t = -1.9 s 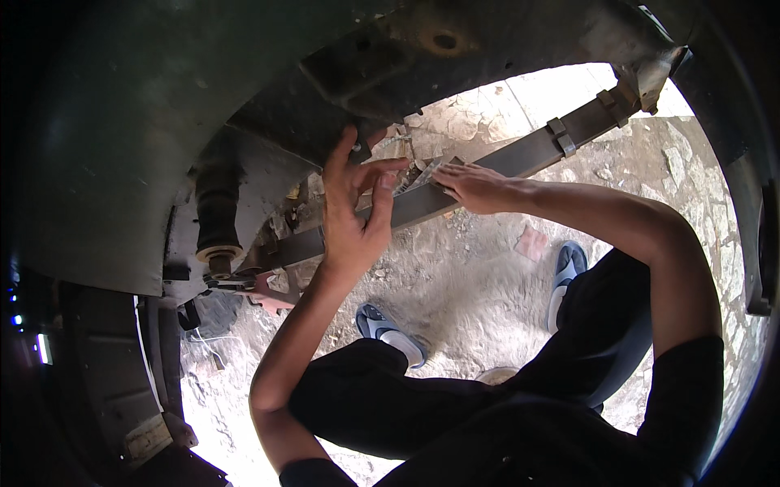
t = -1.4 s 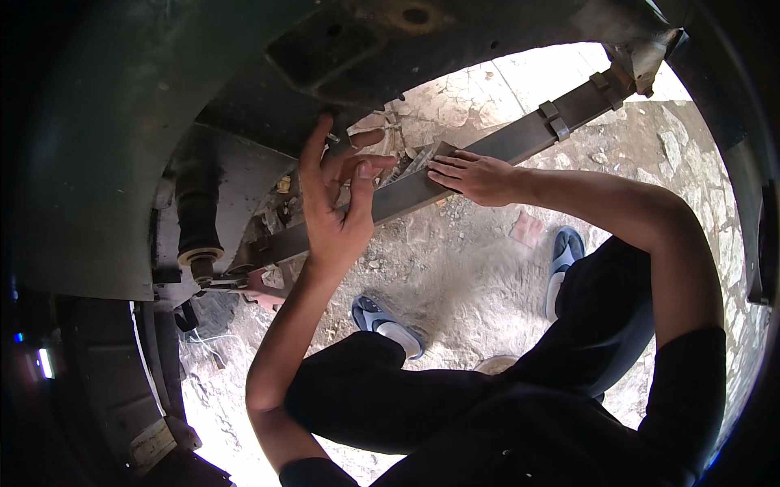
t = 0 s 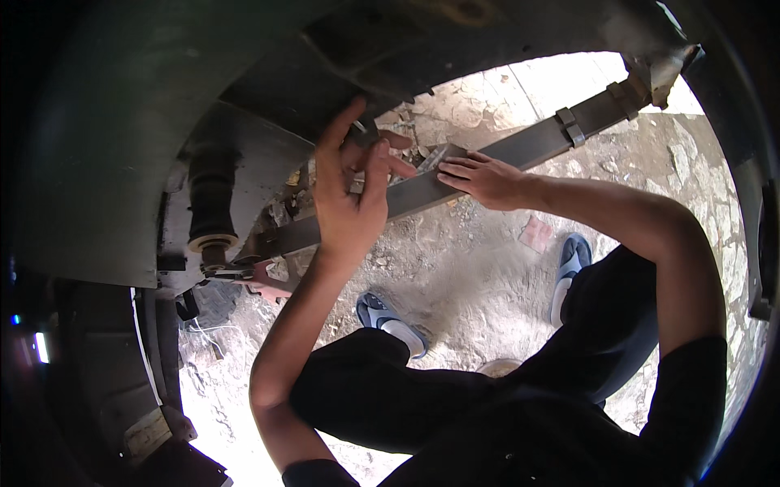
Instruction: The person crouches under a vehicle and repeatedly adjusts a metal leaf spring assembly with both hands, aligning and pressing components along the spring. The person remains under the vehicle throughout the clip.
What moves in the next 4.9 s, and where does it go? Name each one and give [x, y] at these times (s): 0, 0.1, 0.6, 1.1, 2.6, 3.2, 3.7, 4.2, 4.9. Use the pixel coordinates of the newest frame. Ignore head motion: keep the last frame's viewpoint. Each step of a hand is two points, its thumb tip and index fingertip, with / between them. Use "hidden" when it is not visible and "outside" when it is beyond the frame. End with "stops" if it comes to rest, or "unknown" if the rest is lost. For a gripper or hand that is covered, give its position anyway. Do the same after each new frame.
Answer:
small sheet of sandpaper: [452, 158] [443, 156] [455, 155] [455, 150] [461, 147] [469, 136] [444, 162] [451, 149] [450, 152]
left hand: [379, 146]/[352, 104] [377, 143]/[352, 104] [390, 145]/[368, 104] [394, 148]/[367, 103] [385, 146]/[363, 102] stops
right hand: [468, 188]/[439, 172] [464, 180]/[433, 164] [471, 186]/[444, 171] [475, 191]/[447, 172] [472, 183]/[447, 159] [459, 144]/[447, 131] [469, 188]/[439, 171] [471, 186]/[448, 155] [479, 202]/[445, 172]

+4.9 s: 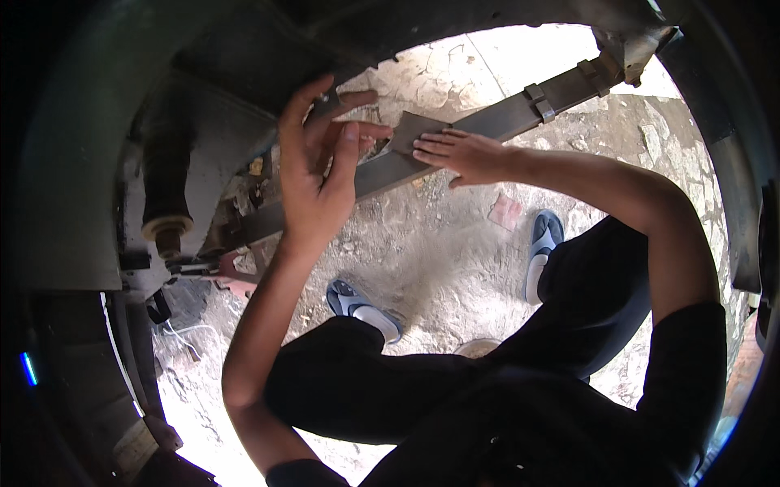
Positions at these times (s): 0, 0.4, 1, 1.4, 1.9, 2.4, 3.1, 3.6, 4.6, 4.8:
small sheet of sandpaper: [417, 134] [421, 141] [436, 142] [431, 146] [433, 148] [432, 154] [439, 146] [457, 126] [439, 137] [453, 130]
left hand: [351, 126]/[323, 77] [346, 129]/[319, 81] [370, 136]/[356, 88] [370, 120]/[358, 96] [363, 114]/[353, 106] [347, 124]/[348, 112] [352, 119]/[361, 93] [366, 120]/[367, 75] [345, 115]/[343, 78] [339, 119]/[341, 82]
right hand: [448, 184]/[413, 154] [440, 162]/[410, 154] [437, 166]/[410, 161] [436, 169]/[409, 165] [436, 168]/[411, 162] [437, 176]/[405, 168] [450, 172]/[418, 157] [445, 145]/[430, 125] [435, 169]/[418, 141] [442, 170]/[428, 132]

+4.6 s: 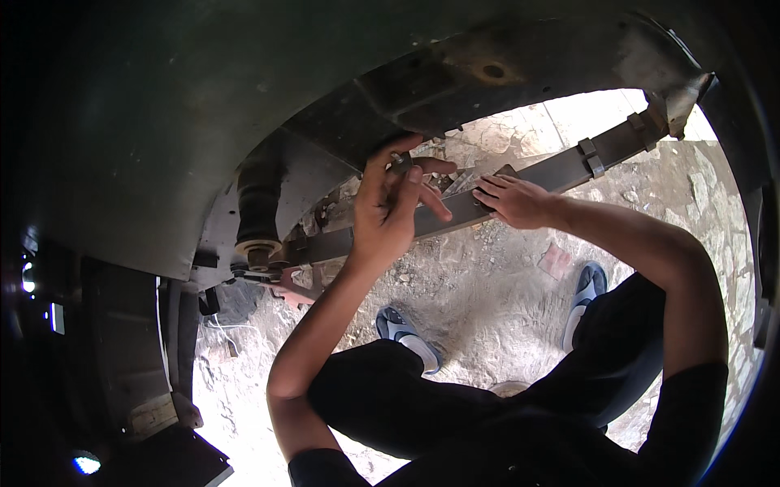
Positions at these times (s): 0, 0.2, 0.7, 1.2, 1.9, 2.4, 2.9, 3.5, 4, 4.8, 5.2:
small sheet of sandpaper: [496, 185] [509, 180] [503, 185] [506, 187] [502, 183] [506, 189] [502, 182] [504, 182] [508, 184] [503, 204] [495, 208]
left hand: [413, 170]/[413, 136] [408, 172]/[411, 139] [408, 165]/[418, 140] [415, 173]/[403, 135] [416, 172]/[398, 131] [414, 169]/[401, 133] [414, 173]/[393, 131] [416, 178]/[388, 129] [417, 178]/[390, 130] [419, 187]/[391, 142] [424, 191]/[400, 145]
right hand: [491, 216]/[477, 188] [497, 217]/[486, 180] [505, 220]/[487, 195] [502, 233]/[488, 193] [499, 244]/[486, 197] [500, 242]/[489, 199] [500, 234]/[486, 194] [499, 232]/[485, 190] [510, 226]/[490, 197] [492, 242]/[488, 222] [490, 240]/[479, 208]

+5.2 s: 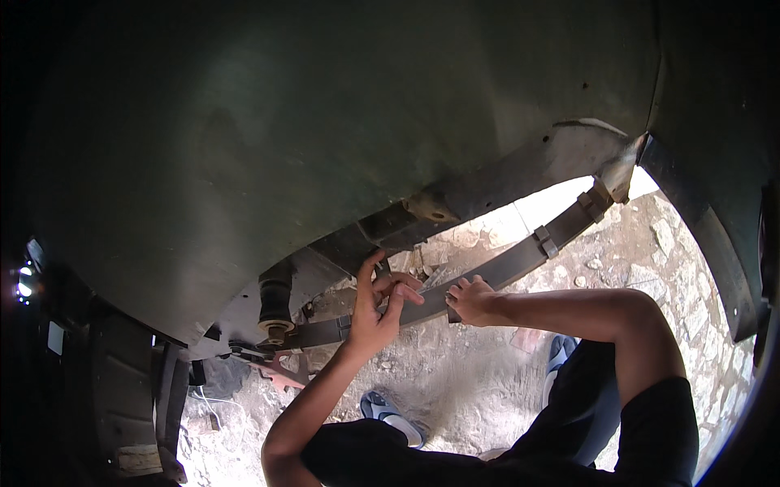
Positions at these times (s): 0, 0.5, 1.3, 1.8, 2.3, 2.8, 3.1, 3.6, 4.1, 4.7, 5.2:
small sheet of sandpaper: [466, 296] [474, 293] [480, 279] [481, 278] [481, 276] [480, 281] [474, 285] [479, 284] [481, 274] [475, 288] [464, 294]
left hand: [401, 287]/[381, 250] [412, 283]/[397, 244] [413, 284]/[397, 246] [405, 283]/[390, 247] [402, 279]/[394, 251] [408, 275]/[404, 248] [406, 278]/[400, 252] [401, 281]/[394, 254] [416, 277]/[409, 247] [397, 285]/[387, 256] [387, 278]/[376, 249]
right hand: [462, 324]/[452, 297] [474, 320]/[462, 292] [477, 319]/[468, 287] [477, 318]/[468, 286] [477, 315]/[469, 283] [479, 321]/[467, 287] [474, 325]/[461, 290] [474, 327]/[460, 295] [480, 320]/[466, 289] [470, 326]/[465, 311] [464, 316]/[461, 309]

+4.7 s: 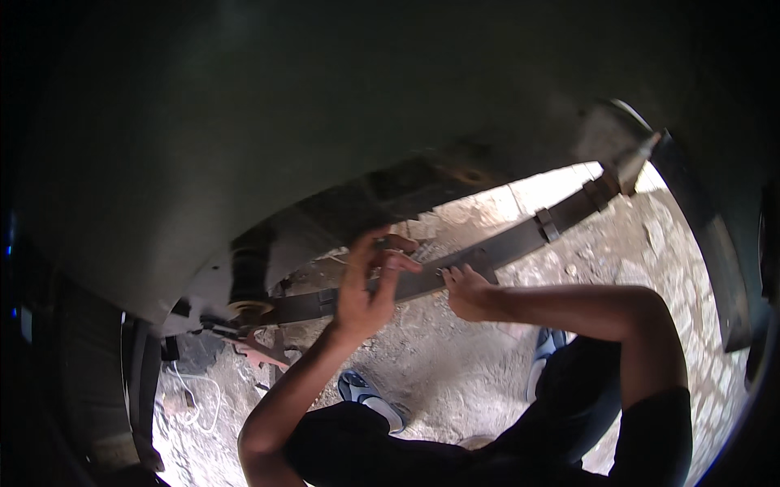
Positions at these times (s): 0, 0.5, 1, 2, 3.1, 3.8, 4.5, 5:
left hand: [397, 260]/[388, 226] [386, 251]/[375, 217] [406, 255]/[399, 221] [404, 262]/[399, 229] [397, 256]/[393, 224] [400, 252]/[393, 214] [395, 251]/[387, 215] [394, 253]/[384, 216]
right hand: [461, 308]/[457, 291] [456, 297]/[453, 289] [469, 299]/[462, 280] [465, 315]/[453, 274] [464, 315]/[452, 273] [471, 312]/[458, 266] [470, 308]/[449, 273] [479, 297]/[449, 269]

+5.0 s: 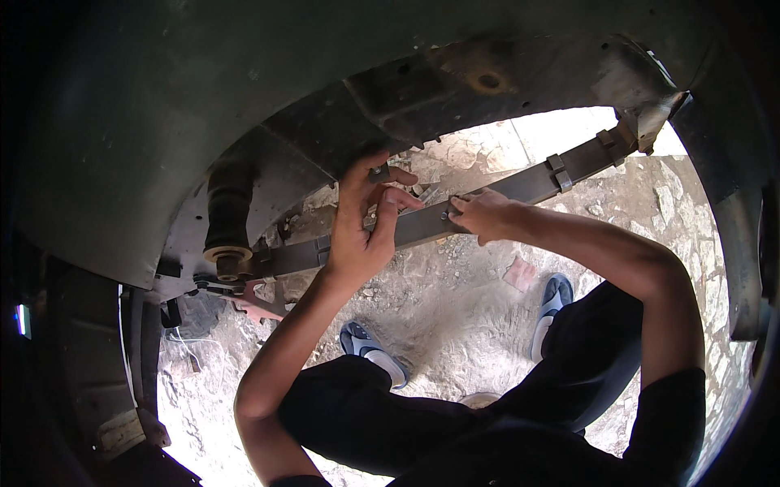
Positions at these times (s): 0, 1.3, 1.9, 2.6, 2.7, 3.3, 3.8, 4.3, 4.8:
small sheet of sandpaper: [467, 212] [462, 211] [466, 201] [465, 200] [464, 200] [468, 205] [472, 194] [471, 207] [478, 203]

